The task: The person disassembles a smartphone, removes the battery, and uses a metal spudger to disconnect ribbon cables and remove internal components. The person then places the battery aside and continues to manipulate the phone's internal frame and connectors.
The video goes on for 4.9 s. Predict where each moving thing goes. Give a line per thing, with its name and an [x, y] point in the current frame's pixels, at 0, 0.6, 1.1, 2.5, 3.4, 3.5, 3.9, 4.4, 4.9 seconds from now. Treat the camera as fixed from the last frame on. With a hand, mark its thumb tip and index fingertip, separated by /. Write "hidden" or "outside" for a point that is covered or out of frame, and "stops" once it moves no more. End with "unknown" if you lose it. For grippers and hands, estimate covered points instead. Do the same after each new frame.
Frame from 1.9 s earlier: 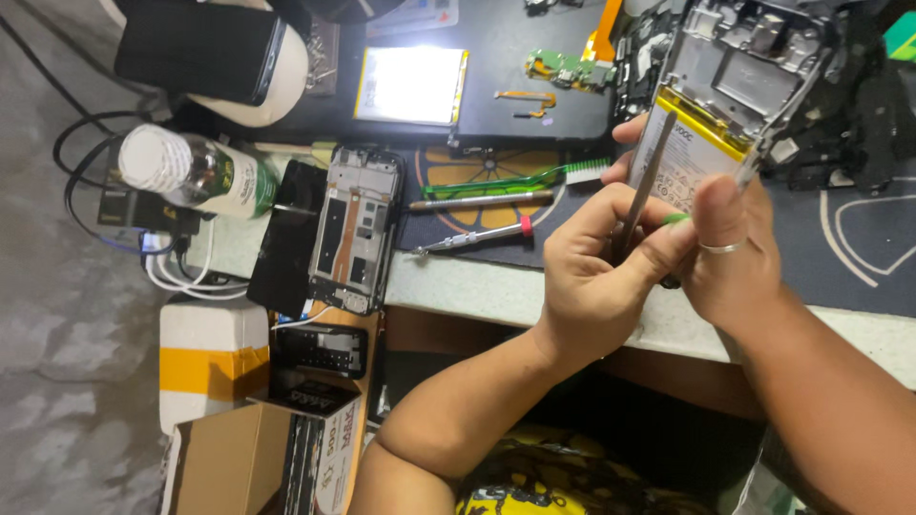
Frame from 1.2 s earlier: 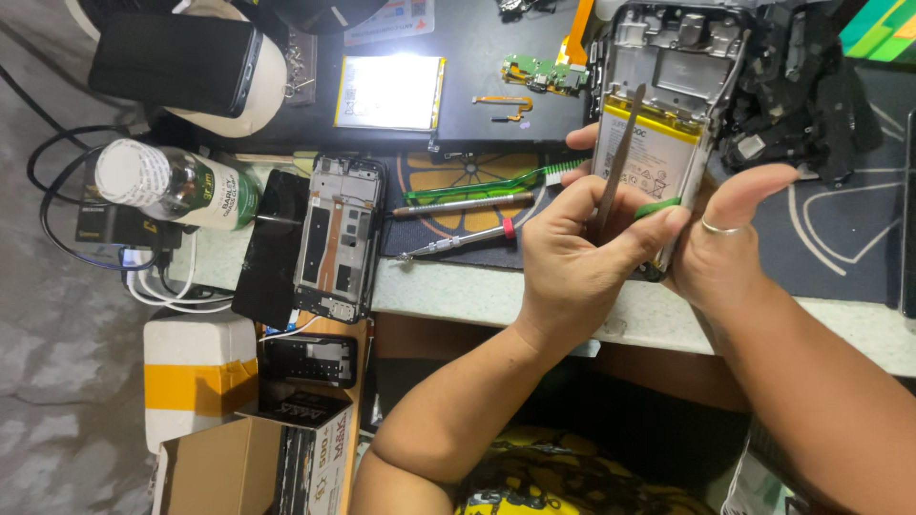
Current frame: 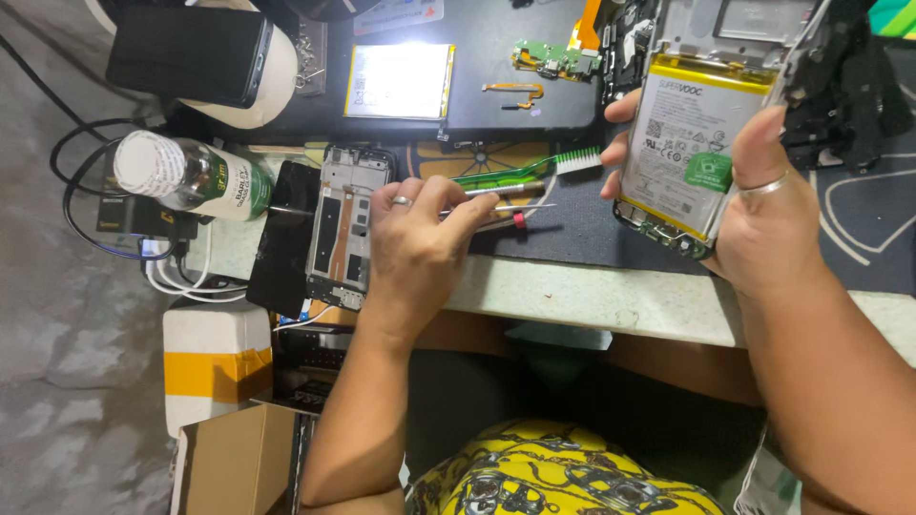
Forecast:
opened smartphone frame with green board and orange ribbon cable: [704, 100] [686, 123] [708, 114] [697, 117] [666, 121] [660, 123] [722, 101] [783, 107] [789, 95]
yellow-edged battery with green pull tab: [690, 150] [659, 166] [667, 157] [658, 159] [641, 167] [639, 167] [654, 153] [629, 105] [715, 220]
metal tweezers: [501, 210] [478, 217] stops
left hand: [481, 216]/[493, 197] [617, 228]/[594, 154] [683, 231]/[663, 220] [691, 239]/[638, 241] [678, 231]/[618, 245] [680, 230]/[624, 243] [657, 223]/[612, 243] [593, 112]/[580, 79] [650, 200]/[644, 179]
right hand: [784, 121]/[640, 102] [739, 181]/[600, 130] [747, 201]/[616, 121] [744, 148]/[622, 131] [732, 160]/[612, 152] [722, 154]/[611, 154] [799, 88]/[639, 94] [716, 117]/[736, 65] [725, 111]/[719, 57]

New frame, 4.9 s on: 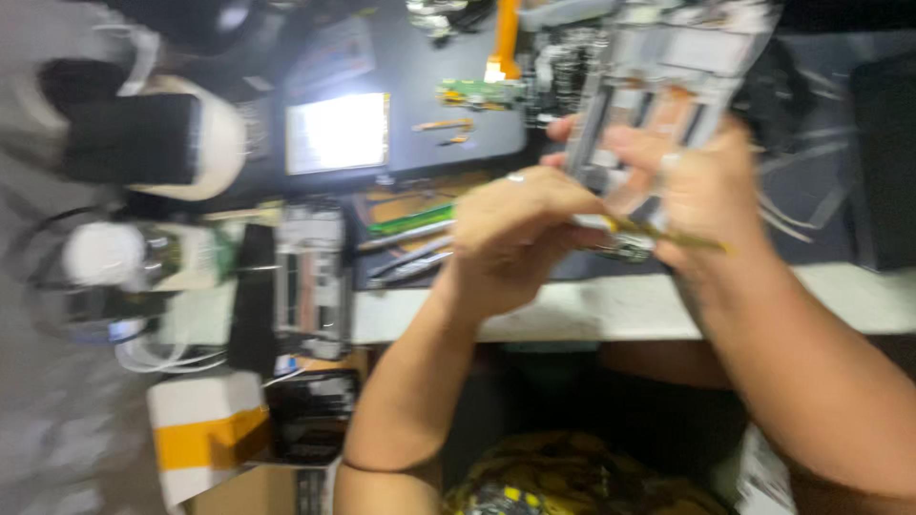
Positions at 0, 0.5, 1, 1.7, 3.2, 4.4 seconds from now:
opened smartphone frame with green board and orange ribbon cable: [666, 114] [653, 153] [660, 226] [603, 245] [590, 273] [590, 273]
yellow-edged battery with green pull tab: [637, 229] [463, 110] [523, 122] [526, 125] [584, 233] [581, 245]
black plastic phone cover piece: hidden hidden hidden [741, 192] [752, 225] [720, 23]
left hand: [578, 218]/[567, 201] [475, 154]/[444, 108] [525, 159]/[504, 123] [512, 138]/[509, 114] [588, 260]/[575, 217] [584, 266]/[575, 225]
right hand: [627, 130]/[613, 83] [661, 162]/[636, 108] [672, 243]/[847, 171] [642, 255]/[695, 228] [759, 264]/[760, 197] [716, 58]/[751, 38]

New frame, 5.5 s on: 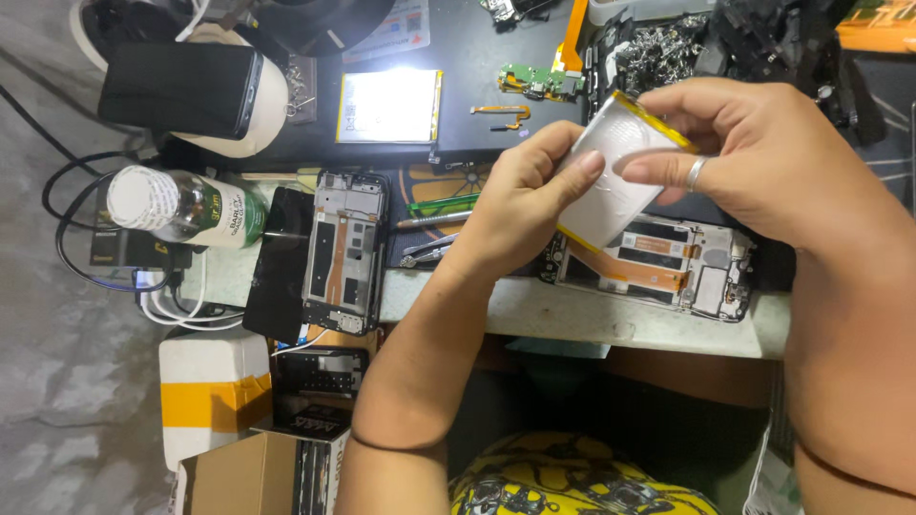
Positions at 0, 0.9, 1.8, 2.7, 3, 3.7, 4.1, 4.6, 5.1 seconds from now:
yellow-edged battery with green pull tab: [618, 172] [654, 171] [385, 137] [389, 99] [405, 116] [413, 118] stops
left hand: [600, 158]/[613, 157] [616, 226]/[603, 190] [376, 178]/[372, 128] [385, 145]/[356, 72] [394, 160]/[388, 98] [583, 313]/[589, 285] [617, 336]/[633, 304] [616, 344]/[630, 315] [619, 342]/[631, 314]
right hand: [635, 163]/[625, 120] [702, 148]/[683, 132] [647, 145]/[649, 108] [662, 135]/[656, 125] [660, 138]/[659, 124] [751, 105]/[745, 129] [750, 107]/[733, 127] [744, 191]/[738, 178] [769, 286]/[774, 272]

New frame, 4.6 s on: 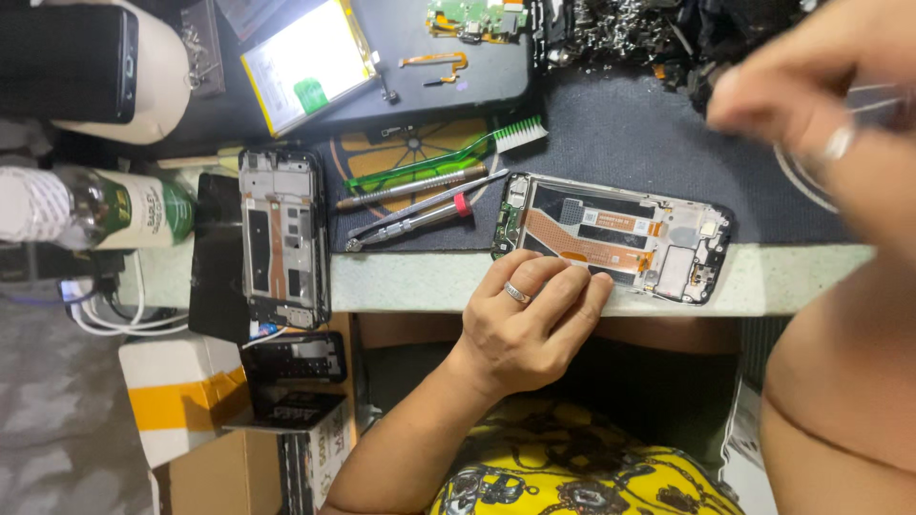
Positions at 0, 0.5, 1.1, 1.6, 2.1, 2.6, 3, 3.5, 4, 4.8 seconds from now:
opened smartphone frame with green board and orange ribbon cable: [613, 237] [617, 235] [630, 272] [623, 287] [616, 237] [603, 225] [606, 227] [605, 224] [608, 224] [602, 233]
left hand: [590, 307]/[604, 275] [594, 304]/[605, 274] [585, 312]/[603, 280] [584, 315]/[600, 285] [588, 302]/[604, 274] [587, 302]/[600, 268] [563, 317]/[583, 280] [600, 299]/[596, 251] [608, 270]/[614, 264] [597, 253]/[594, 245]
right hand: [734, 118]/[728, 101] [758, 228]/[764, 212] [701, 279]/[731, 254] [694, 318]/[726, 298] [687, 225]/[725, 203] [665, 253]/[668, 229] [657, 262]/[652, 240] [638, 292]/[642, 268] [662, 300]/[643, 278] [652, 314]/[636, 295]

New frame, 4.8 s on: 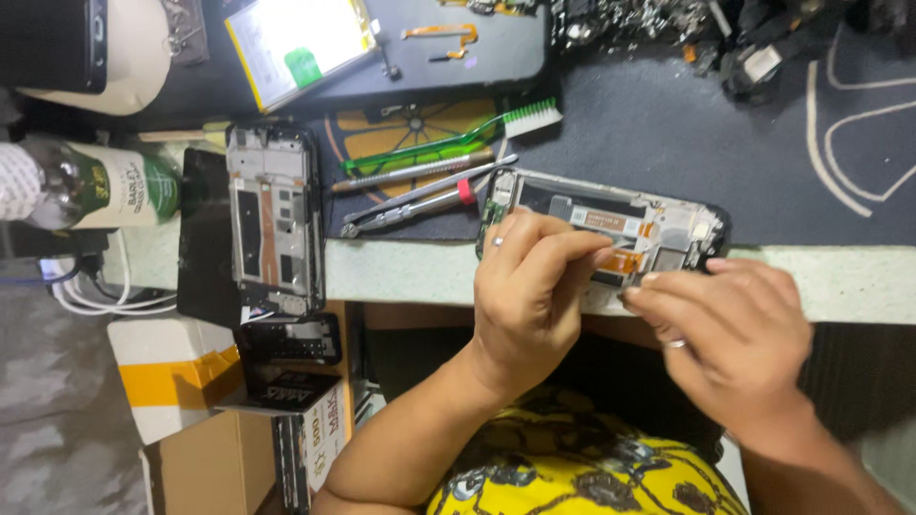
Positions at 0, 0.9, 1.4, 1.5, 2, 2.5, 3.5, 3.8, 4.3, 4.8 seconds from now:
opened smartphone frame with green board and orange ribbon cable: [608, 229] [604, 223] [600, 220] [602, 220] [602, 218] [582, 211] [588, 215] [590, 209] [567, 238] [581, 268]
left hand: [601, 249]/[599, 242] [602, 244]/[598, 233] [600, 240]/[596, 229] [600, 242]/[596, 230] [598, 241]/[595, 233] [544, 261]/[561, 228] [498, 276]/[513, 232] [506, 279]/[512, 255] [489, 266]/[484, 257] [481, 254]/[476, 239]
right hand: [655, 311]/[640, 292] [646, 260]/[654, 210] [647, 256]/[649, 214] [651, 254]/[651, 215] [661, 254]/[664, 230] [607, 244]/[599, 223] [600, 264]/[569, 231] [569, 304]/[542, 256] [568, 247]/[558, 217] [524, 225]/[525, 207]

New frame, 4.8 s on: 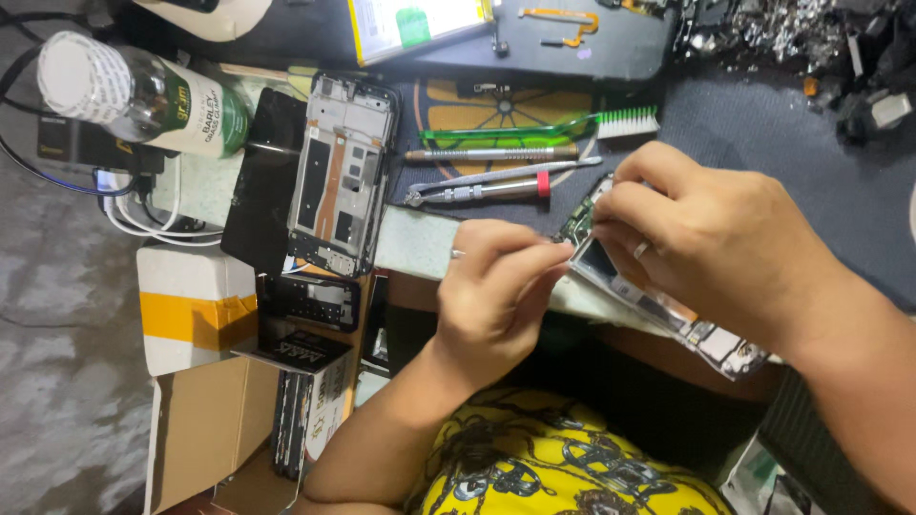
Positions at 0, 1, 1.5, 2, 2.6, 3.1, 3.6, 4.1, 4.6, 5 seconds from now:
opened smartphone frame with green board and orange ribbon cable: [661, 293] [703, 296] [699, 296] [702, 292] [693, 290] stops
metal spudger with ribbed handle: [491, 154] [491, 154] [499, 150] [519, 153] [503, 275] [552, 310] [545, 309] [545, 311] [556, 301] [549, 312]
left hand: [562, 257]/[570, 242] [396, 168]/[406, 143] [439, 180]/[452, 154] [456, 164]/[461, 147] [559, 260]/[531, 252] [566, 302]/[580, 277] [568, 293]/[580, 273] [569, 292]/[584, 269] [580, 299]/[584, 287] [564, 293]/[573, 281]
right hand: [607, 235]/[616, 217] [703, 220]/[669, 204] [701, 215]/[666, 205] [699, 217]/[656, 204] [642, 211]/[645, 184] [646, 217]/[643, 193] [645, 217]/[640, 193] [645, 217]/[641, 193] [646, 214]/[636, 191] [688, 234]/[630, 217]

